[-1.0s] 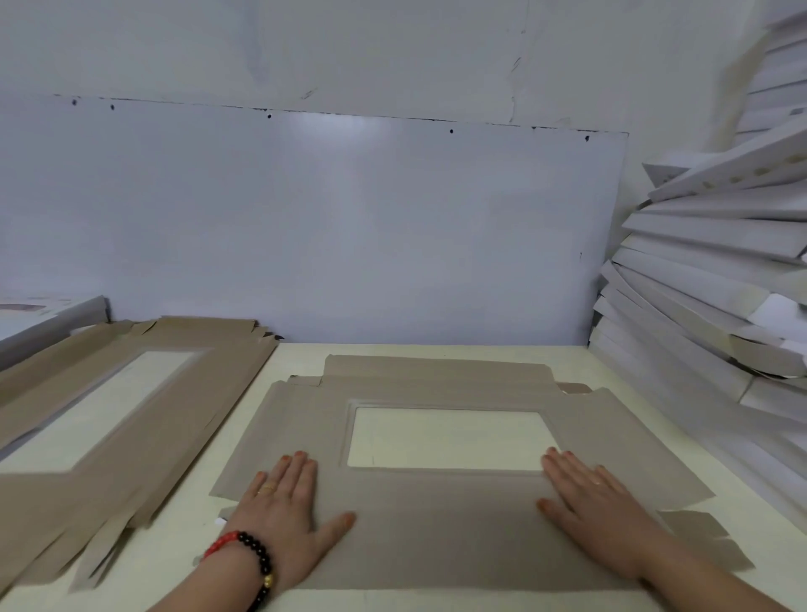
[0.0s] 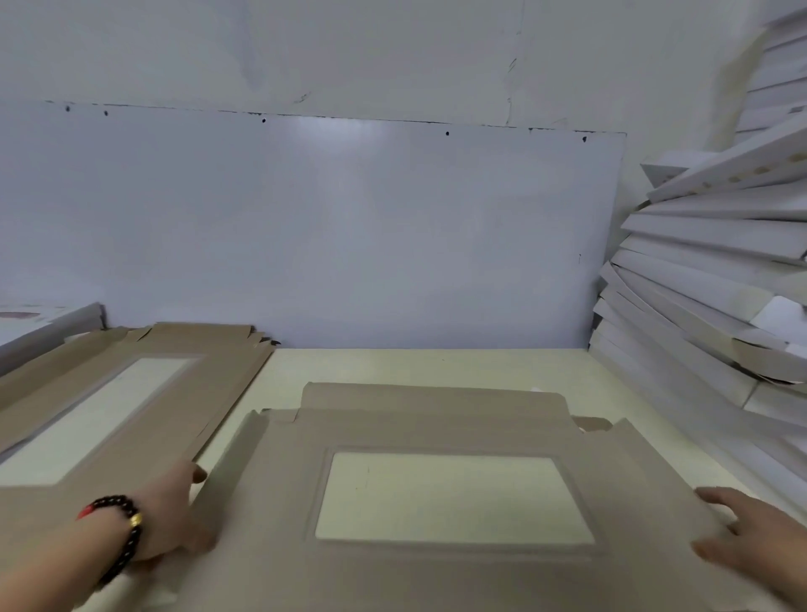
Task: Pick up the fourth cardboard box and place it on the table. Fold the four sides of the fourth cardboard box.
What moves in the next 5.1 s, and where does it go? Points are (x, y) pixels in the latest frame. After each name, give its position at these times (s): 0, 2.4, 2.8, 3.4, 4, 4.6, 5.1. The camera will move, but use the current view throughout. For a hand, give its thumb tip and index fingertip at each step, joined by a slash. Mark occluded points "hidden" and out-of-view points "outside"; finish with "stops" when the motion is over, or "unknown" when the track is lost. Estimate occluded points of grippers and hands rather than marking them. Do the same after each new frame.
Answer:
brown cardboard box blank with window: (451, 511) hidden (447, 469) (442, 459) (439, 450) stops

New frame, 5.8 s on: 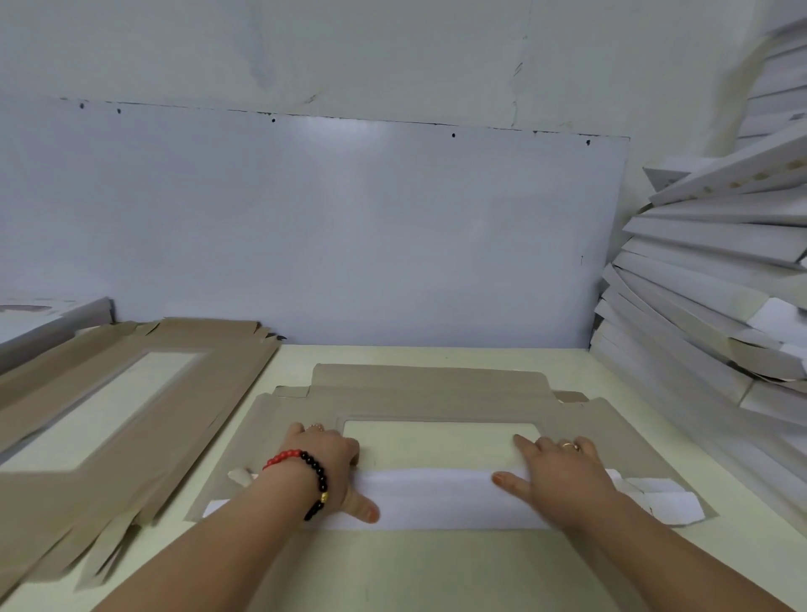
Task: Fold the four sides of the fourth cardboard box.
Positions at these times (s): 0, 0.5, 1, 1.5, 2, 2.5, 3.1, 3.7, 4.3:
left hand: (381, 515)/(352, 461) (359, 449)/(359, 460) (394, 534)/(390, 516) outside (347, 505)/(330, 493) (417, 500)/(405, 457) (318, 499)/(314, 456) (378, 537)/(362, 503) (354, 490)/(394, 460)
right hand: (495, 467)/(516, 433) (522, 447)/(521, 459) (536, 590)/(532, 554) outside/(502, 594) (537, 503)/(548, 490) (436, 505)/(430, 470) (598, 500)/(590, 457) (539, 503)/(527, 495) (580, 549)/(535, 491)

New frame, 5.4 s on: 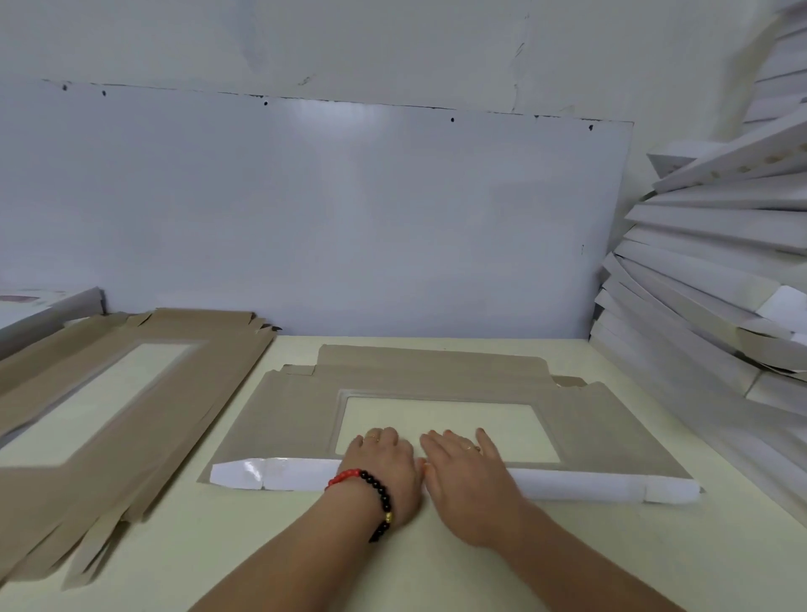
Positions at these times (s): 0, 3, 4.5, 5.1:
brown cardboard box blank with window: (446, 424) (455, 454) (437, 443) (437, 438)
left hand: (415, 456)/(396, 447) (394, 473)/(372, 446) (417, 488)/(387, 464) (389, 471)/(386, 436)
right hand: (427, 459)/(424, 428) (554, 528)/(520, 524) (490, 469)/(523, 471) (473, 475)/(472, 431)

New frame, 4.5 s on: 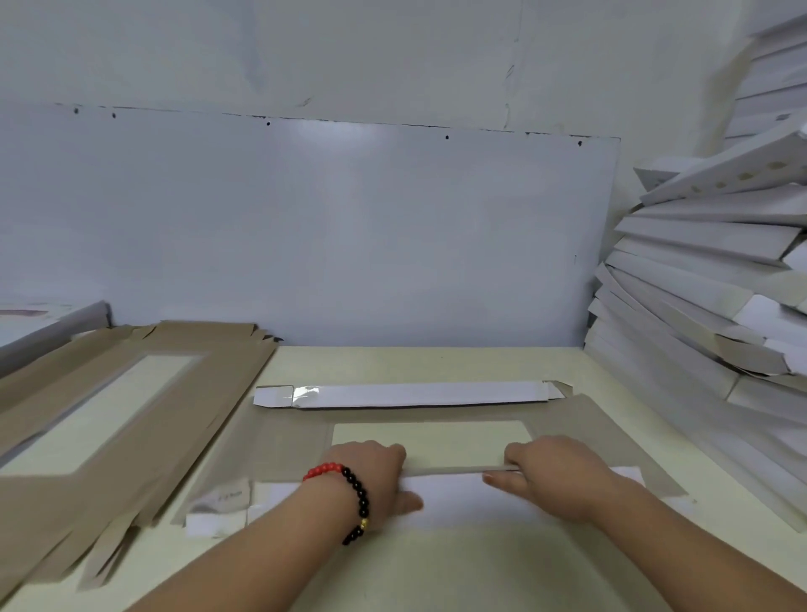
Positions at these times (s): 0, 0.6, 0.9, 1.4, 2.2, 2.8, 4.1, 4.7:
left hand: (416, 492)/(387, 469) (389, 476)/(385, 442) (304, 470)/(305, 439) (326, 472)/(309, 433) (415, 508)/(399, 479) (428, 503)/(432, 449) (396, 506)/(417, 488) (377, 492)/(373, 450)
right hand: (485, 473)/(518, 474) (470, 479)/(469, 437) (572, 475)/(568, 440) (595, 458)/(593, 441) (481, 514)/(478, 463) (439, 497)/(440, 451) (489, 514)/(466, 505) (496, 484)/(496, 444)

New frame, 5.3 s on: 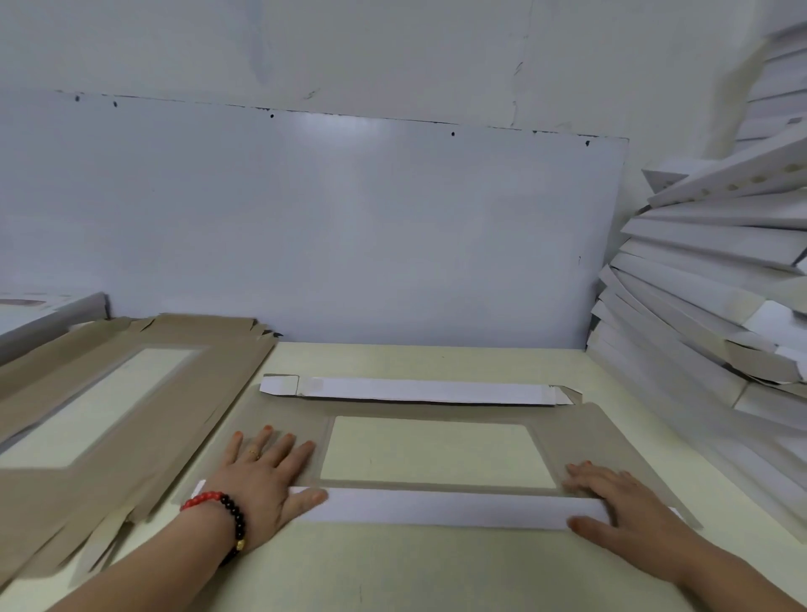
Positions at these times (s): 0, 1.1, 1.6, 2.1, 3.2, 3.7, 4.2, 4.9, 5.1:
brown cardboard box blank with window: (435, 452) (454, 448) (432, 434) (457, 436) (444, 427) stops
left hand: (322, 486)/(311, 434) (427, 553)/(448, 543) (357, 492)/(402, 475) (405, 548)/(405, 530) (423, 503)/(405, 456) (428, 540)/(396, 489) (445, 518)/(416, 500) (439, 527)/(431, 473) (418, 514)/(410, 468)
right hand: (567, 518)/(557, 485) outside/(482, 607) outside/(550, 597) (581, 597)/(559, 573) (477, 499)/(473, 455) (503, 477)/(511, 463) (508, 506)/(507, 502) (460, 548)/(468, 527) (486, 525)/(483, 468)

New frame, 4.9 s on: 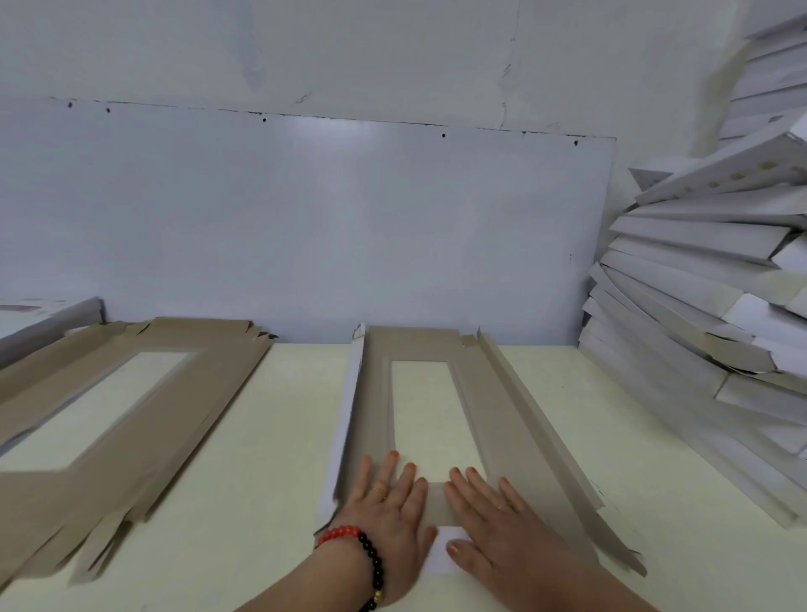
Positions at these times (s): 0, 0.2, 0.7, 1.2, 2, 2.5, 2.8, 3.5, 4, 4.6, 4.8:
brown cardboard box blank with window: (441, 424) (439, 426) (442, 425) (443, 434) (440, 427) (442, 427) (445, 427) (392, 429) (394, 429) (457, 415) (451, 427)
left hand: (433, 520)/(424, 468) (412, 509)/(404, 464) (425, 531)/(411, 484) (388, 531)/(417, 493) (447, 509)/(439, 444) (386, 489)/(397, 442) (391, 492)/(401, 476) (483, 484)/(456, 489) (446, 525)/(449, 500) (371, 472)/(389, 447) (427, 486)/(433, 474)
right hand: (452, 540)/(462, 521) (478, 517)/(475, 462) (516, 506)/(505, 464) (523, 534)/(501, 503) (449, 472)/(440, 441) (511, 495)/(516, 473) (575, 494)/(554, 457) (471, 540)/(448, 529) (518, 458)/(485, 438) (500, 469)/(506, 464) (446, 489)/(446, 481)

